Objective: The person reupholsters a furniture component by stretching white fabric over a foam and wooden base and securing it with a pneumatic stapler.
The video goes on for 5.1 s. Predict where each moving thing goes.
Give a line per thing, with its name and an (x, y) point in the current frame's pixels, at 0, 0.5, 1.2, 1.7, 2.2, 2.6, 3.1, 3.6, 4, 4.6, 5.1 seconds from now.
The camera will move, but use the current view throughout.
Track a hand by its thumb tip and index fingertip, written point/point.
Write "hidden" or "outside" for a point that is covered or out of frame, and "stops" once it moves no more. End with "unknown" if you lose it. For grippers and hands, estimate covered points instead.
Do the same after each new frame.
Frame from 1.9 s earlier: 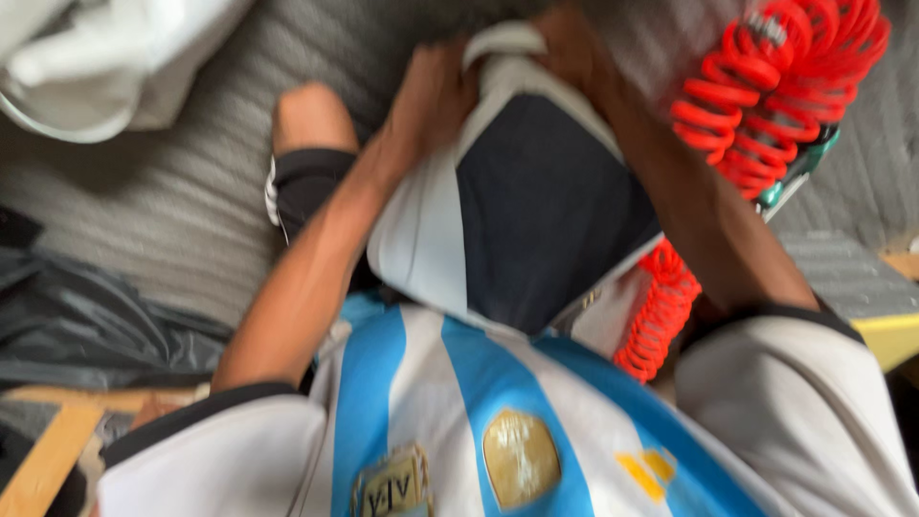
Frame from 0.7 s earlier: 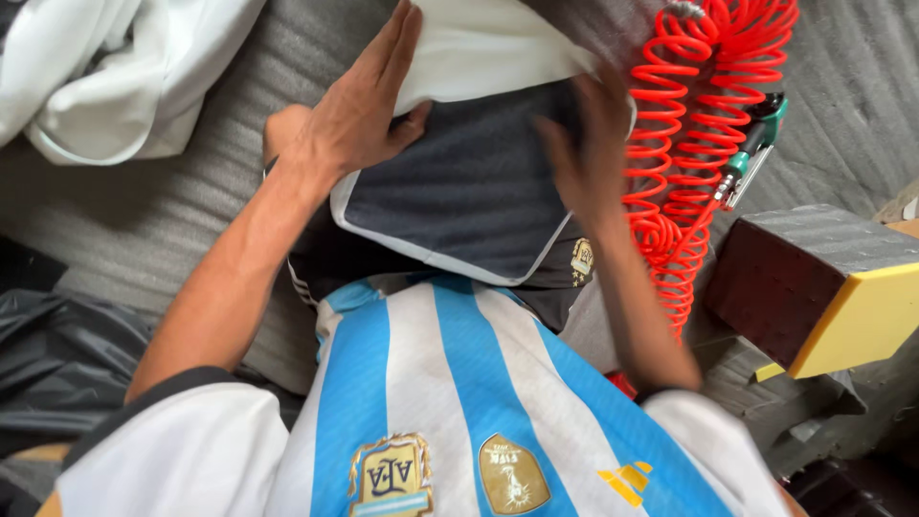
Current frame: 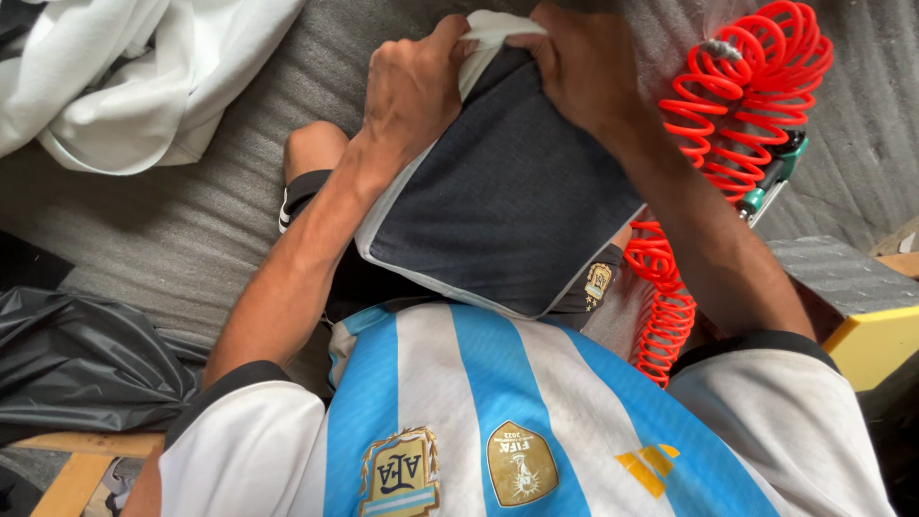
cube stool with white and dark gray fabric cover: (500, 180) (503, 172) (498, 185) (520, 214) (499, 214) (508, 203) (512, 207) (485, 229) (473, 200) (492, 205) (480, 228)
left hand: (458, 41)/(456, 42) (446, 9)/(435, 43) (416, 44)/(421, 72) (402, 138)/(386, 113) (522, 58)/(499, 73) (497, 9)/(477, 36) (392, 81)/(394, 79) (560, 84)/(528, 97) (507, 43)/(476, 63) (449, 29)/(459, 19) (554, 70)/(517, 88)
right hand: (518, 37)/(536, 34) (490, 14)/(507, 53) (637, 96)/(602, 110) (617, 105)/(594, 89) (572, 73)/(562, 114) (646, 140)/(614, 135) (636, 119)/(602, 125) (595, 111)/(569, 145) (600, 147)/(570, 148) (604, 124)/(573, 153) (596, 120)/(567, 151)

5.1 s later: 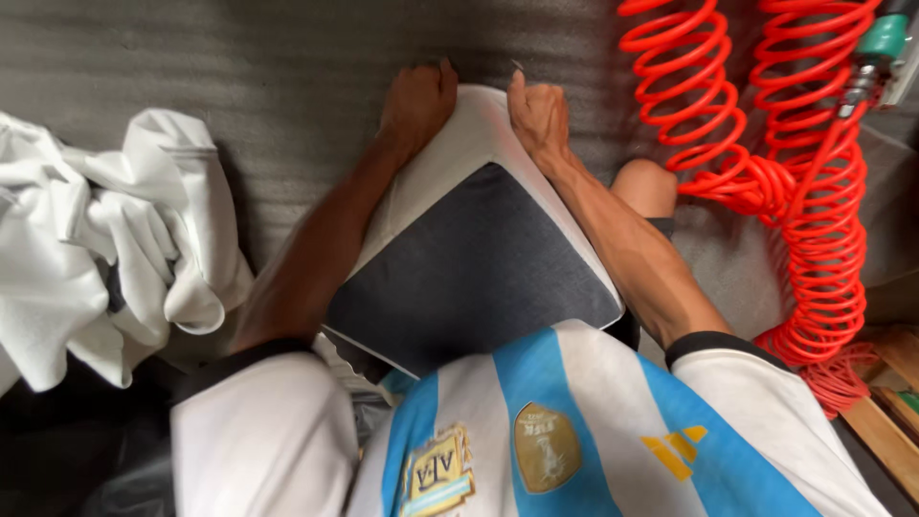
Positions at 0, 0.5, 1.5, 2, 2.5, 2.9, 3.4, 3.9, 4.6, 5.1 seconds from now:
cube stool with white and dark gray fabric cover: (471, 237) (439, 199) (461, 241) (438, 181) (473, 198) (476, 206) (481, 217) (474, 213) (456, 197) (430, 172)
left hand: (443, 61)/(431, 97) (315, 123)/(319, 135) (427, 86)/(411, 116) (317, 174)/(324, 173) (466, 23)/(449, 44) (450, 13)/(443, 4) outside/(444, 20) (555, 111)/(596, 73) (643, 270)/(608, 222) (532, 202)/(514, 162)
right hand: (512, 70)/(516, 111) (440, 44)/(440, 52) (507, 68)/(512, 75) (532, 41)/(510, 73) outside/(510, 44) (520, 19)/(515, 16) (519, 5)/(524, 47) (497, 37)/(503, 23) (502, 42)/(500, 45) (525, 88)/(516, 81)

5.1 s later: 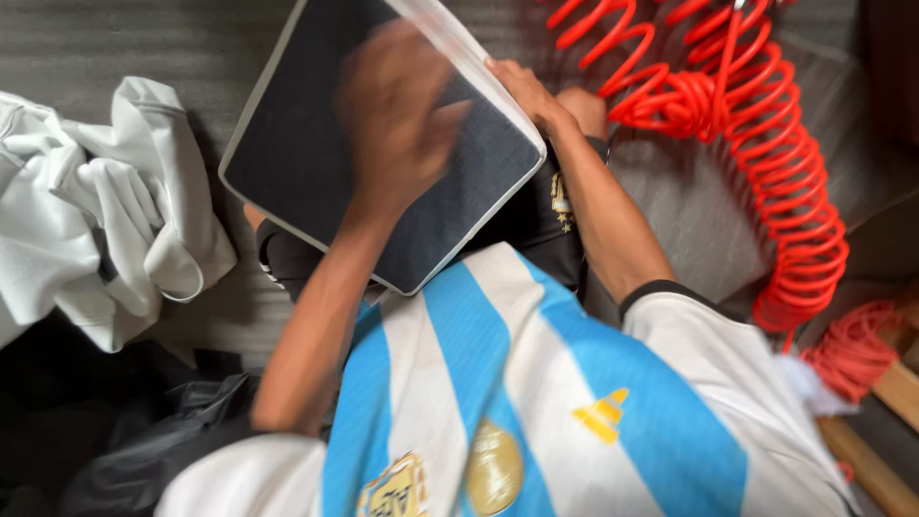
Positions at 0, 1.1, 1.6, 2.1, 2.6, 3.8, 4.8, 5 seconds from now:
cube stool with white and dark gray fabric cover: (385, 129) (398, 132) (397, 142) (408, 155) (421, 129) (419, 180) (451, 124) (424, 163)
left hand: (453, 124)/(426, 73) (418, 175)/(393, 130) (462, 207)/(470, 186) (388, 199)/(359, 165) (290, 133)/(294, 109) (384, 235)/(377, 249) (318, 148)/(337, 123) (302, 183)/(330, 173)
right hand: (489, 64)/(485, 63) (507, 176)/(520, 120) (487, 223)/(500, 176) (469, 229)/(488, 233) (355, 228)/(346, 181) (441, 229)/(433, 233) outside (521, 25)/(531, 12)

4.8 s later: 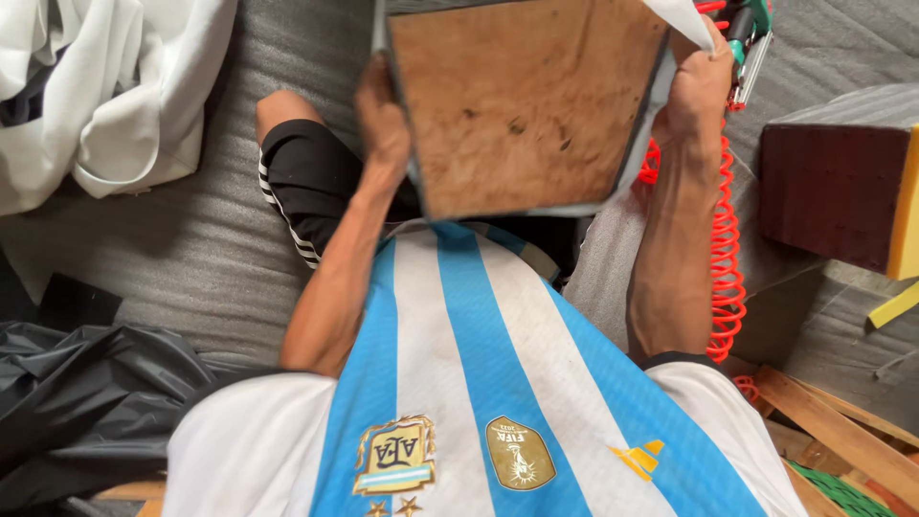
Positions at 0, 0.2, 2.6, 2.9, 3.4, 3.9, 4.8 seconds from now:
cube stool with white and dark gray fabric cover: (520, 103) (481, 127) (456, 108) (472, 128) (475, 152) (464, 136) (496, 111)
left hand: (385, 73)/(407, 63) (360, 93)/(380, 103) (309, 38)/(308, 34) (351, 91)/(330, 83) (404, 188)/(396, 198) (402, 209)/(402, 219) (360, 12)/outside
right hand: (681, 38)/(673, 20) (606, 51)/(618, 45) (563, 33)/(577, 30) (585, 114)/(601, 125) (609, 159)/(614, 159) (593, 167)/(598, 176) (627, 43)/(603, 46)

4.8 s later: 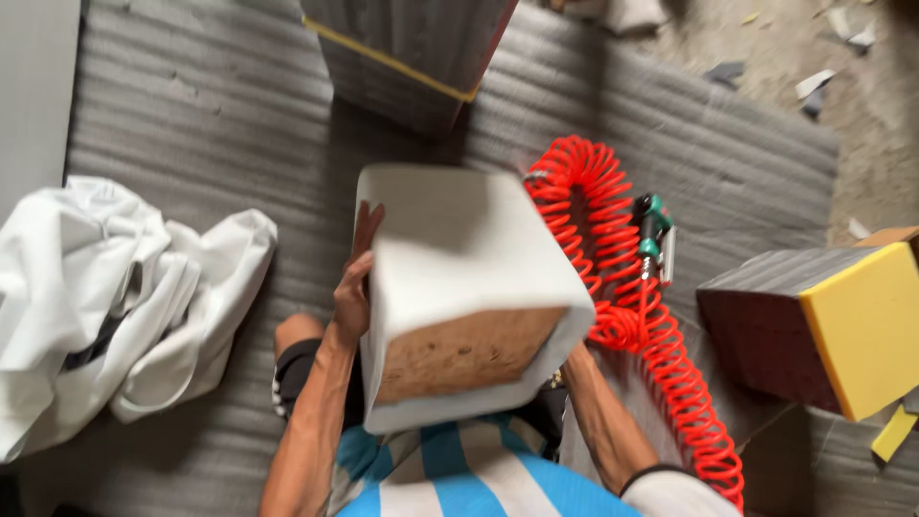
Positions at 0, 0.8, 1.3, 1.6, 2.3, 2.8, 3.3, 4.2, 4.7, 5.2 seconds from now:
cube stool with white and dark gray fabric cover: (467, 294) (464, 259) (471, 289) (471, 299) (475, 298) (448, 307) (471, 254) (461, 276) (449, 282) (473, 269)
left hand: (352, 250)/(376, 210) (381, 297)/(373, 254) (461, 318)/(447, 281) (434, 350)/(412, 311) (365, 306)/(382, 280) (352, 269)/(354, 242) (433, 278)/(377, 215) unknown
right hand: (563, 229)/(546, 232) (565, 272)/(557, 265) (506, 317)/(517, 280) (560, 328)/(566, 297) (560, 287)/(536, 279) (565, 269)/(531, 259) (588, 284)/(558, 257) (538, 299)/(561, 264) (525, 308)/(541, 288) (545, 244)/(573, 216)

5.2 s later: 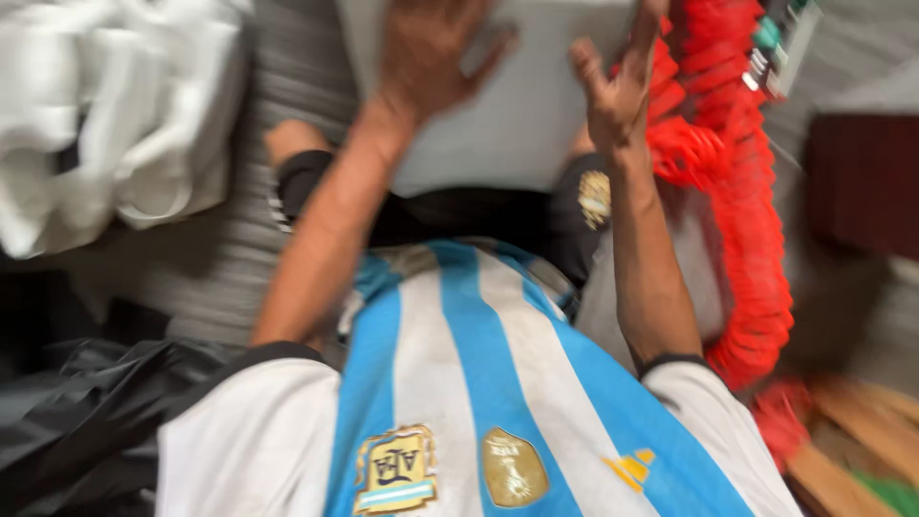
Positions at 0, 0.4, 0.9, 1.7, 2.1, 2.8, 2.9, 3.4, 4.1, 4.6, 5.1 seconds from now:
cube stool with white and dark gray fabric cover: (495, 86) (490, 67) (510, 77) (469, 70) (484, 74) (455, 76) (472, 116) (459, 111) (478, 127) (474, 128) (470, 129)
left hand: (510, 31)/outside (435, 115)/(334, 1) (445, 151)/(372, 44) (313, 62)/(328, 85) (357, 113)/(353, 115) (414, 168)/(375, 134) (417, 206)/(384, 170) (422, 131)/(417, 123) (493, 124)/(483, 81) (501, 131)/(493, 97) (501, 135)/(490, 112)
right hand: (604, 50)/(655, 3) (551, 114)/(639, 27) (602, 108)/(627, 63) (630, 138)/(641, 109) (550, 77)/outside (564, 165)/(578, 132) (566, 197)/(582, 170) (494, 37)/outside (469, 46)/(488, 42) (479, 71)/(486, 50) (482, 88)/(478, 63)

